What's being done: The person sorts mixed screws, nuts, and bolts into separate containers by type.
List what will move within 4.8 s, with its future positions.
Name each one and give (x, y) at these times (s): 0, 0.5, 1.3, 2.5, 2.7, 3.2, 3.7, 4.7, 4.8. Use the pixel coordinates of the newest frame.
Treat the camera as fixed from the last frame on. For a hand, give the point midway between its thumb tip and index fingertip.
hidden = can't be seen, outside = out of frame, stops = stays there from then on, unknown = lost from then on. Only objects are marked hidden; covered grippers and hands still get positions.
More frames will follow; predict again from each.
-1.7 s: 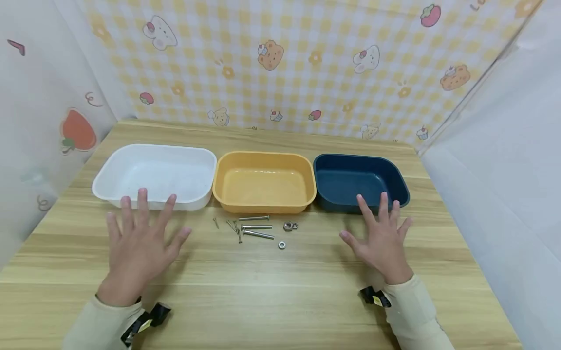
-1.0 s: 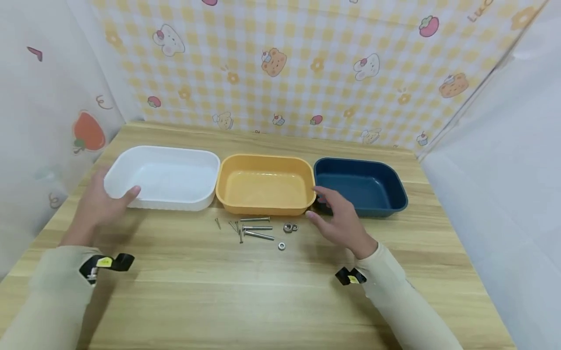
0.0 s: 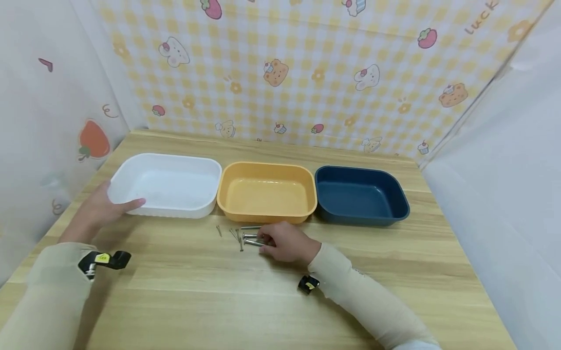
long silver bolt: (256, 243) (254, 241) (231, 228) (192, 180) (189, 179) (194, 177) (203, 178) (204, 184) (205, 184)
left hand: (126, 188) (129, 190) (132, 191) (131, 194) (134, 193) (143, 195) stops
right hand: (255, 248) (251, 245) (231, 231) (185, 182) (183, 182) (187, 180) (201, 184) stops

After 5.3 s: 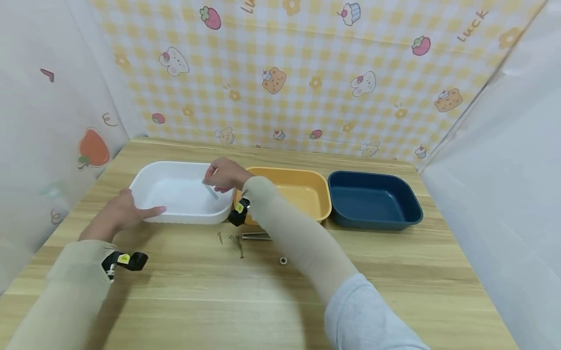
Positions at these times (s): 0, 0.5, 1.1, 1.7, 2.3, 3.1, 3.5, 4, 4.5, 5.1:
long silver bolt: (256, 238) (256, 238) (256, 238) (256, 238) (251, 234) (253, 238) (251, 242) (238, 226) (222, 192) (211, 184)
right hand: (200, 182) (215, 193) (239, 222) (247, 247) (254, 246) (256, 243) (251, 247) (229, 224) (209, 187) (201, 174)

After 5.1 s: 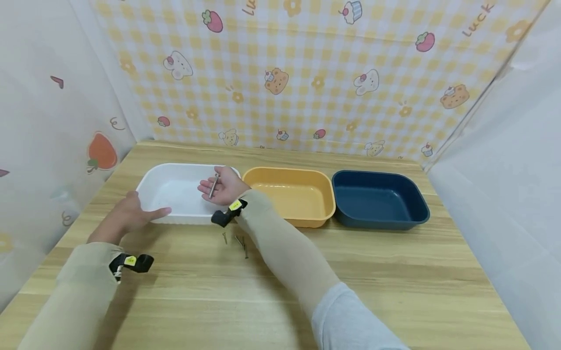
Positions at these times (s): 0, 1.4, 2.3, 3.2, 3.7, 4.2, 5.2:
long silver bolt: (214, 185) (165, 198) stops
long silver bolt: (253, 229) (253, 229) (253, 229) hidden hidden (251, 243) (230, 225)
right hand: (205, 175) (208, 171) (226, 206) (238, 242) (242, 243) (249, 244) (223, 228)

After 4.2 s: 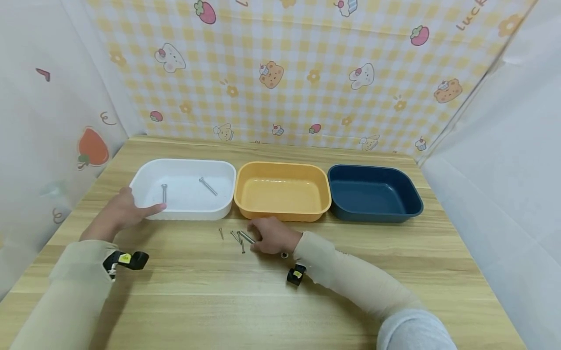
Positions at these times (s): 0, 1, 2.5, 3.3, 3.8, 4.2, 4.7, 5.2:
long silver bolt: (248, 238) (227, 221) (201, 191) (169, 188) stops
left hand: (141, 197) (142, 197) (141, 199) (141, 198) (141, 197) (147, 195) (199, 189) (234, 206)
right hand: (245, 240) (219, 224) (196, 180) (195, 167) (207, 168) (224, 178) (235, 206) (237, 240)

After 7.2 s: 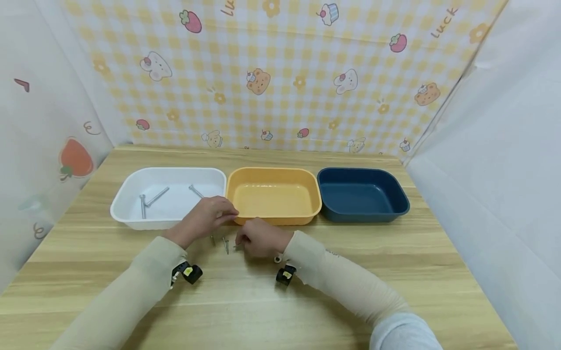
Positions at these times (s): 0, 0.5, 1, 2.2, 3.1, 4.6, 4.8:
long thin screw: (238, 246) (242, 242) (248, 219) (256, 188) (261, 194) hidden hidden
right hand: (237, 246) (240, 245) (243, 224) (250, 188) (258, 198) (246, 203) (242, 216)

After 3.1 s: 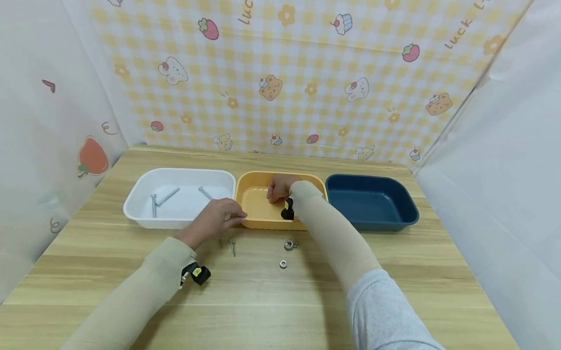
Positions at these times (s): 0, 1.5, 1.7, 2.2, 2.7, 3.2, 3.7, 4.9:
small thin screw: (234, 248) (234, 248) (234, 248) (234, 248) (234, 248) (233, 248) hidden (262, 246)
right hand: (267, 201) (256, 206) (252, 219) (240, 247) (222, 247) (224, 253) (249, 257) (265, 251)

